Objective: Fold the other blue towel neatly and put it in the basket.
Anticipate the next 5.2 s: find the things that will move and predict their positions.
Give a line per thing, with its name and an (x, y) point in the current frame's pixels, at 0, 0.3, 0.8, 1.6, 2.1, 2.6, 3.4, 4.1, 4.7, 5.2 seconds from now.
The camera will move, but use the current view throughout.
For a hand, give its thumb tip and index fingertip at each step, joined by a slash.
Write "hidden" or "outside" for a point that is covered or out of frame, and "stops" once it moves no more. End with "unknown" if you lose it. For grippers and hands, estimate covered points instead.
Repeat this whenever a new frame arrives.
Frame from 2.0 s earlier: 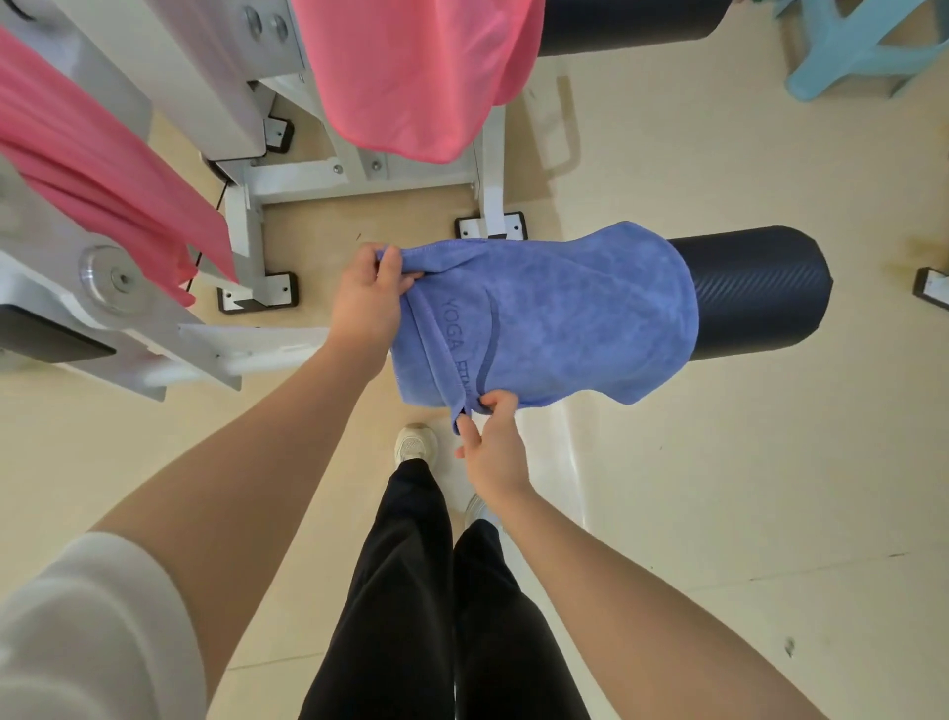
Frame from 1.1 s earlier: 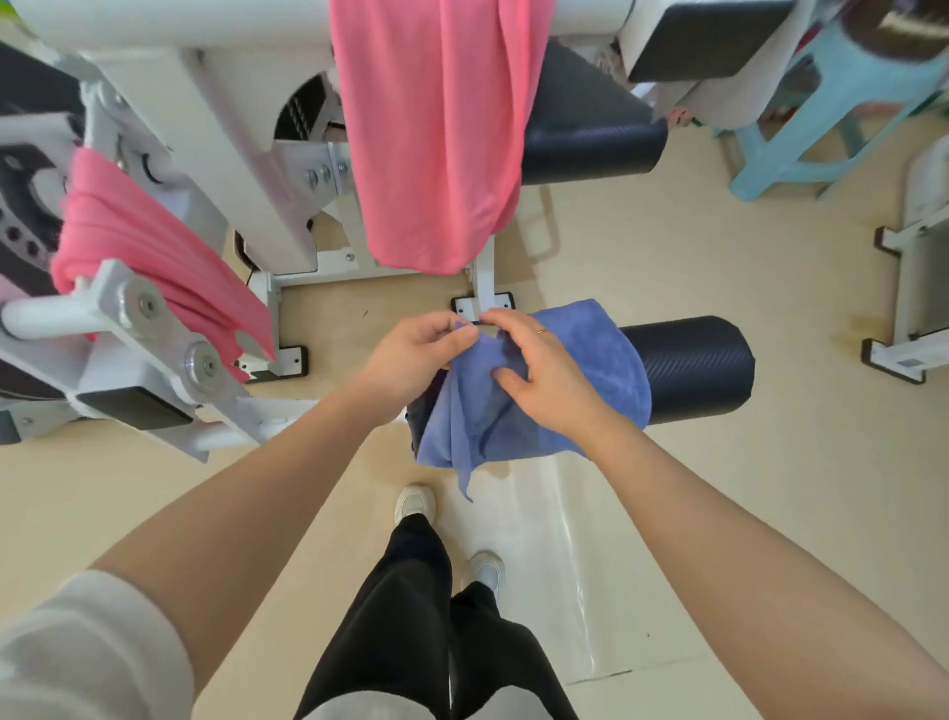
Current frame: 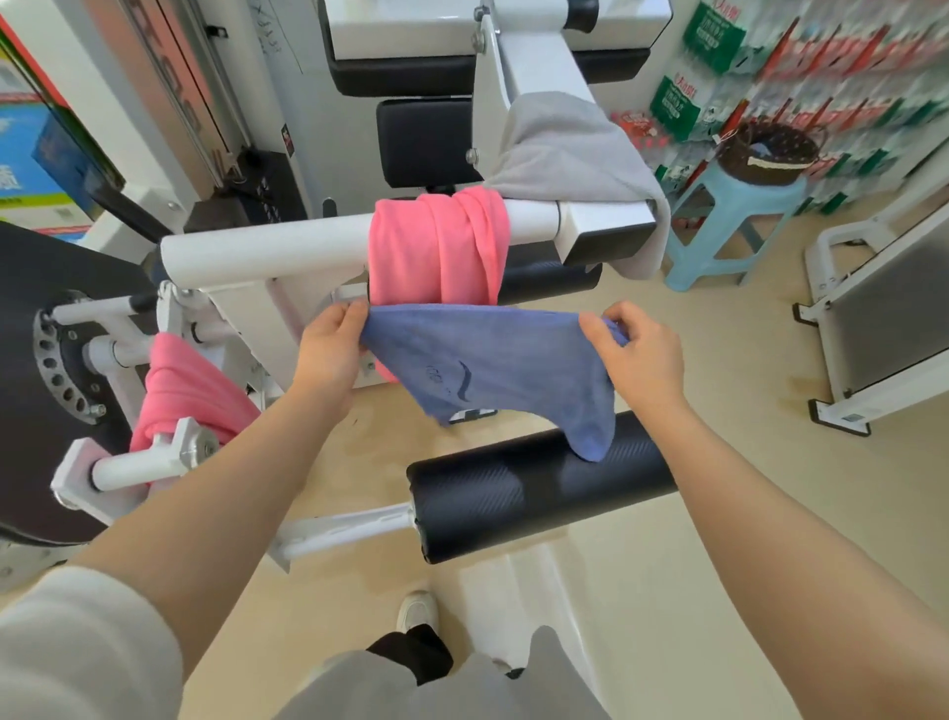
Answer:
blue towel: (497, 364) (463, 370) (469, 387) (565, 474) (561, 499) (548, 483) (557, 485) (550, 478) (547, 480) (542, 482)
left hand: (361, 301)/(376, 314) (340, 307)/(355, 324) (373, 326)/(374, 352) (435, 479)/(445, 498) (451, 528)/(454, 540) (469, 512)/(469, 512) (454, 497)/(456, 488) (465, 471)/(435, 446) (486, 555)/(460, 475) (569, 490)/(549, 454)
right hand: (592, 314)/(603, 339) (556, 351)/(558, 360) (613, 362)/(599, 361) (672, 470)/(668, 470) (664, 484)/(661, 490) (643, 443)/(635, 450) (641, 434)/(629, 439) (626, 427)/(634, 413) (609, 478)/(619, 433) (640, 463)/(645, 455)

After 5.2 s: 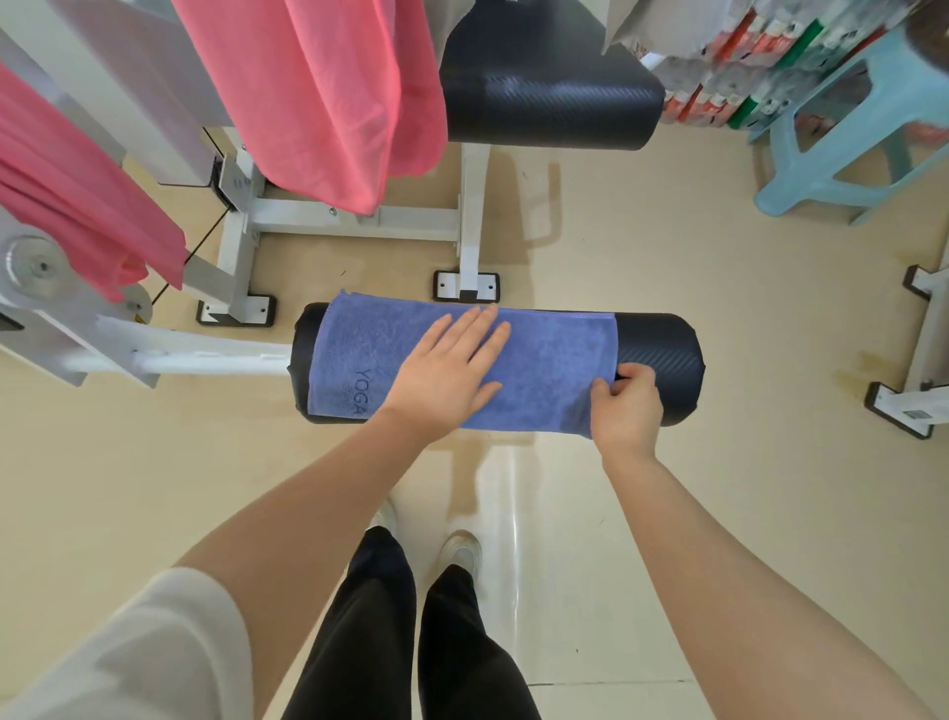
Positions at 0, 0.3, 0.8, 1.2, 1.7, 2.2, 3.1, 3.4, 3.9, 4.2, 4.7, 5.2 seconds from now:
blue towel: (467, 367) (469, 367) (445, 364) (366, 346) (352, 344) (373, 337) (380, 349) (376, 352) (601, 294) outside outside outside
left hand: (490, 382)/(486, 334) (484, 418)/(481, 332) (487, 434)/(501, 323) (340, 323)/(358, 346) (329, 306)/(345, 303) (327, 295)/(355, 294) (351, 427)/(369, 313) (354, 417)/(368, 290) (557, 245)/(556, 284) (915, 194)/(899, 255) outside outside
right hand: (604, 378)/(616, 371) (581, 364)/(588, 370) (542, 357)/(537, 321) (355, 322)/(369, 266) (383, 316)/(399, 287) (462, 294)/(441, 291) (418, 366)/(478, 324) (412, 348)/(423, 353) (660, 296)/(625, 279) outside outside outside

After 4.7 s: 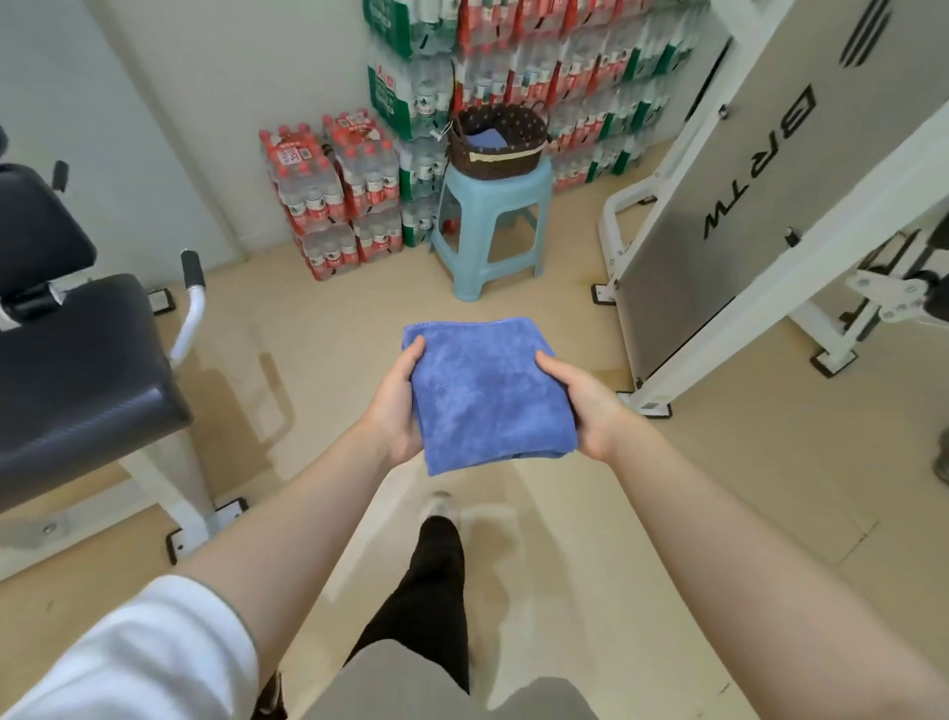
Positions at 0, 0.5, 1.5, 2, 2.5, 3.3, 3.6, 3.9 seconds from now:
blue towel: (489, 393) (506, 152) (499, 109) (490, 122) (487, 136) stops
left hand: (428, 339)/(465, 350) (461, 116)/(483, 124) (481, 113)/(480, 103) (482, 131)/(475, 127) (487, 164)/(470, 135) (466, 124)/(457, 136) (474, 119)/(468, 128) (485, 118)/(478, 121)
right hand: (527, 355)/(504, 369) (533, 126)/(527, 131) (509, 116)/(512, 122) (494, 129)/(501, 121) (501, 165)/(490, 134) (488, 91)/(488, 103) (493, 100)/(504, 104) (513, 120)/(517, 123)

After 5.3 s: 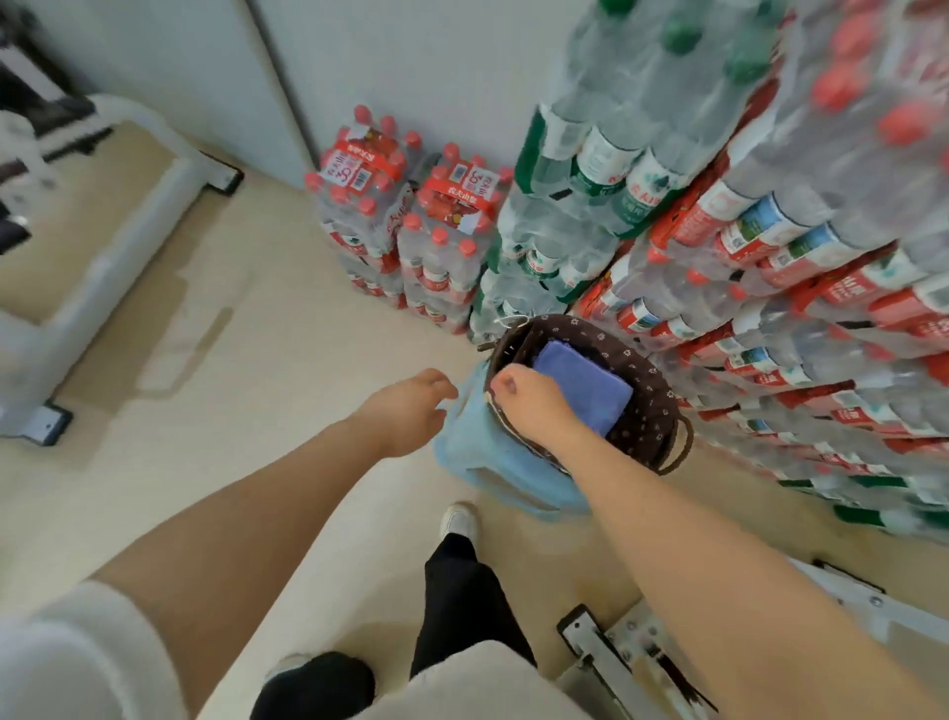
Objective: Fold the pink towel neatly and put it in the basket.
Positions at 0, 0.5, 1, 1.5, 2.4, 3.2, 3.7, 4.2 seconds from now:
left hand: (442, 406)/(456, 388) outside outside outside outside outside outside unknown
right hand: (500, 382)/(496, 400) outside outside outside outside outside unknown

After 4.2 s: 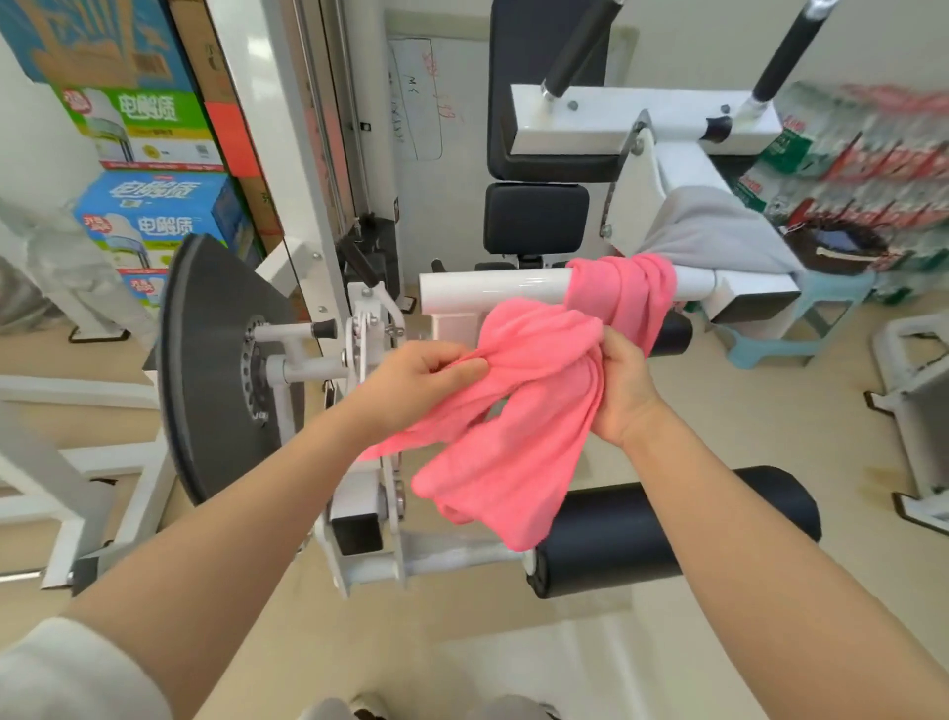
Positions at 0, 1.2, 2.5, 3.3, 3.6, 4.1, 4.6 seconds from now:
pink towel: (512, 416) (628, 489) (631, 472) (647, 478) (652, 493) (611, 464) (612, 493)
left hand: (489, 365)/(478, 389) (670, 413)/(678, 435) (629, 425)/(643, 411) (684, 409)/(721, 411) (730, 424)/(742, 419) (625, 373)/(657, 373) (544, 390)/(561, 393)
right hand: (572, 323)/(535, 325) (693, 424)/(711, 426) (723, 408)/(728, 411) (701, 414)/(697, 428) (708, 397)/(714, 422) (705, 466)/(715, 482) (728, 522)/(781, 531)

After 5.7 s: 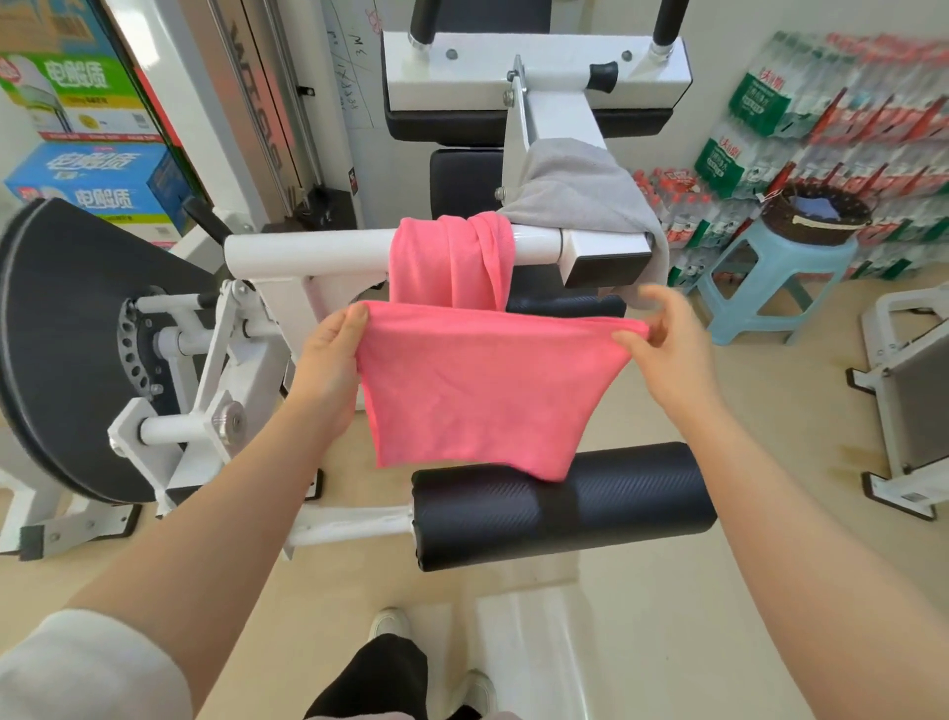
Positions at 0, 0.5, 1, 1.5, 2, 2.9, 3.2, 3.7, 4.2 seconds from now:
pink towel: (482, 383) (523, 486) (519, 512) (514, 505) (513, 506) (514, 511) (511, 503) (469, 493) (463, 503)
left hand: (362, 309)/(387, 310) (416, 452)/(418, 475) (431, 488)/(435, 501) (435, 444)/(434, 451) (488, 509)/(495, 478) (513, 583)/(522, 492) (510, 568)/(533, 478) (400, 489)/(418, 490) (415, 494)/(427, 486)
right hand: (614, 332)/(624, 302) (615, 469)/(618, 473) (608, 509)/(613, 512) (608, 466)/(610, 472) (497, 516)/(504, 471) (585, 521)/(588, 523) (557, 510)/(562, 469) (415, 490)/(462, 454) (497, 511)/(522, 494)

